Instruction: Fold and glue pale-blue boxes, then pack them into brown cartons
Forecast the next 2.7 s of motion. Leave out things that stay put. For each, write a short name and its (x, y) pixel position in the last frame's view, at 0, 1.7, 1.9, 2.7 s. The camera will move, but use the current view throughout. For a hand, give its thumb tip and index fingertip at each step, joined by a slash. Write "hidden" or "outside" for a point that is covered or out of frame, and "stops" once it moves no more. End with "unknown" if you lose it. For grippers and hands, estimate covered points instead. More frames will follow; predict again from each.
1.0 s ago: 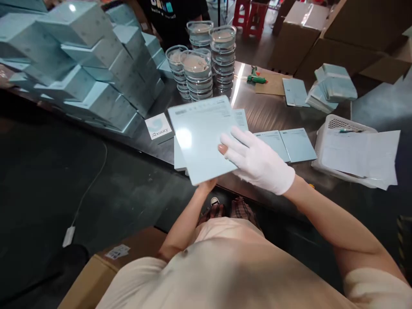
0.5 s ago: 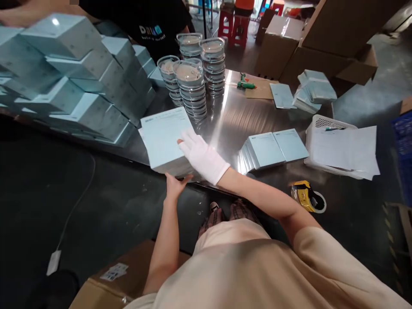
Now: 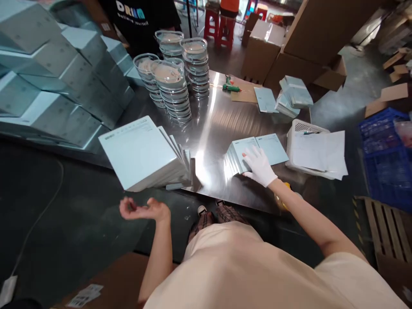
stack of small pale-blue boxes: (143, 154) (166, 143) (177, 142) (182, 145)
short stack of pale-blue boxes: (243, 156) (233, 154) stops
left hand: (156, 196)/(131, 191) (165, 189)/(163, 180) (140, 167)/(136, 160) (163, 168)/(151, 151)
right hand: (241, 172)/(239, 154) (170, 123)/(164, 101) (204, 113)/(209, 109) unknown

